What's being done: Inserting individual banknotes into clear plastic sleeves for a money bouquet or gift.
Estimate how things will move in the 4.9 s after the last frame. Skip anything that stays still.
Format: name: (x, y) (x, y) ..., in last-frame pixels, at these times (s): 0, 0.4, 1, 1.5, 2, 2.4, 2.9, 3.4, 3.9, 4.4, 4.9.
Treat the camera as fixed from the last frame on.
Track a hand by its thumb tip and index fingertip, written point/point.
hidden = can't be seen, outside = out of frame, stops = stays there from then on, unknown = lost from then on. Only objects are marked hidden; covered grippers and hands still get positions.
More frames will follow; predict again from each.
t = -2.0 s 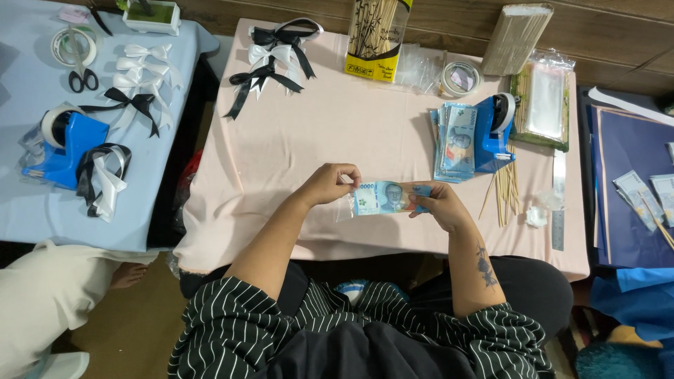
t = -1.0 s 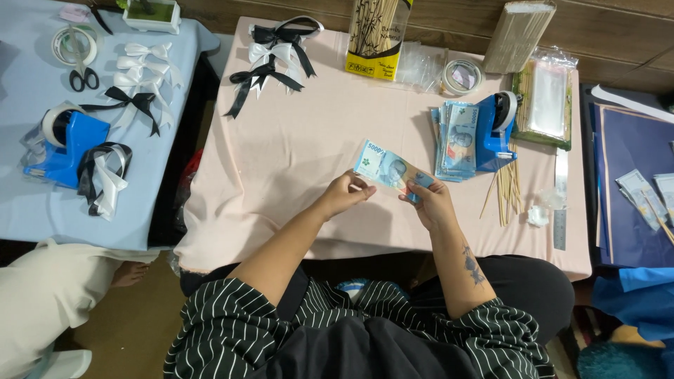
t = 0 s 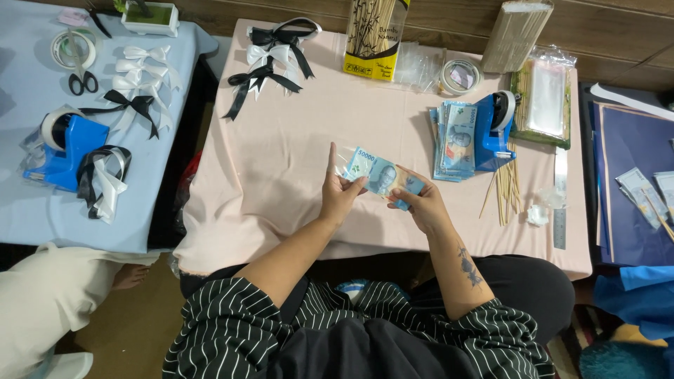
left hand: (362, 180)/(331, 148) (370, 181)/(337, 146) (364, 183)/(330, 148) (373, 187)/(339, 149) (374, 185)/(344, 154) (378, 191)/(342, 149) (379, 191)/(353, 148) (374, 191)/(353, 148) (375, 186)/(347, 147) (373, 186)/(343, 151) (370, 183)/(342, 154)
right hand: (391, 191)/(395, 171) (393, 189)/(397, 176) (391, 192)/(396, 176) (386, 190)/(394, 179) stops

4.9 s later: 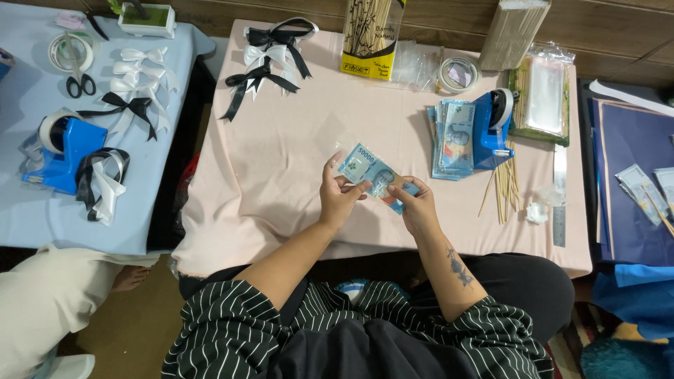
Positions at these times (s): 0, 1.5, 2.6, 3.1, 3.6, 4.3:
left hand: (369, 183)/(340, 153) (375, 185)/(355, 164) (372, 187)/(348, 153) (372, 188)/(346, 154) (371, 186)/(345, 157) (375, 189)/(346, 160)

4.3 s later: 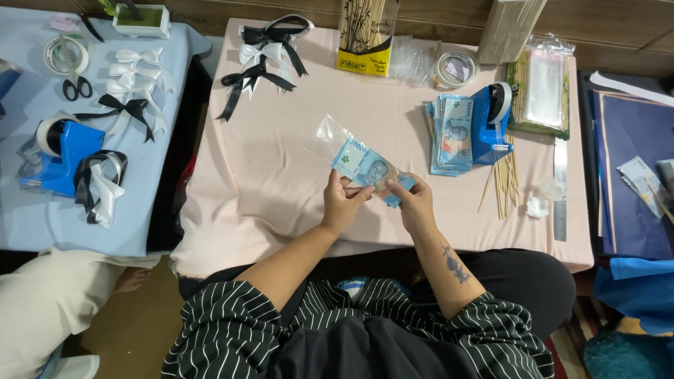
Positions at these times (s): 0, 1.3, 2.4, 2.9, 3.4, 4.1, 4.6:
blue 50000 banknote: (372, 171) (385, 181) (388, 182) (379, 189) (387, 188) (377, 188) (372, 187)
clear plastic sleeve: (355, 156) (378, 180) (384, 182) (379, 189) (387, 188) (377, 188) (372, 187)
left hand: (373, 188)/(343, 158) (356, 182)/(350, 163) (363, 189)/(361, 170) (365, 195)/(361, 174) (368, 194)/(365, 182) (345, 188)/(353, 184) (341, 196)/(348, 192)
right hand: (382, 181)/(391, 179) (400, 184)/(409, 179) (406, 189)/(409, 179) (412, 192)/(415, 183) (422, 187)/(427, 183) (419, 202)/(418, 197) (410, 193)/(405, 195)

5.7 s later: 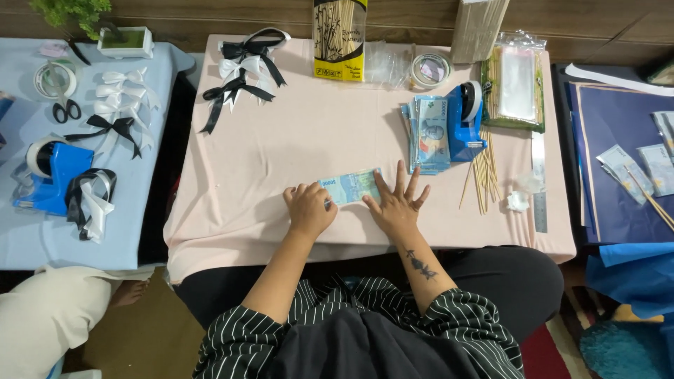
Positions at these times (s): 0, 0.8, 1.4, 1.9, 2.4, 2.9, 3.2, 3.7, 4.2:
blue 50000 banknote: (351, 187) (352, 186) (351, 188) (351, 188) (350, 188) (352, 188) (353, 187) (359, 188) (375, 194)
clear plastic sleeve: (351, 187) (352, 186) (351, 188) (351, 188) (350, 188) (352, 188) (353, 187) (359, 188) (375, 194)
left hand: (329, 203)/(328, 201) (373, 193)/(371, 168) (374, 196)/(370, 167) (374, 198)/(376, 169) (374, 202)/(374, 169) (377, 211)/(374, 168) (380, 213)/(376, 168) (366, 202)/(383, 174) (354, 190)/(351, 182)
right hand: (362, 198)/(376, 176) (376, 197)/(401, 170) (362, 207)/(379, 171) (361, 208)/(376, 172) (362, 213)/(372, 179) (380, 221)/(383, 211) (391, 205)/(376, 185) (386, 192)/(381, 194) (403, 188)/(407, 171)

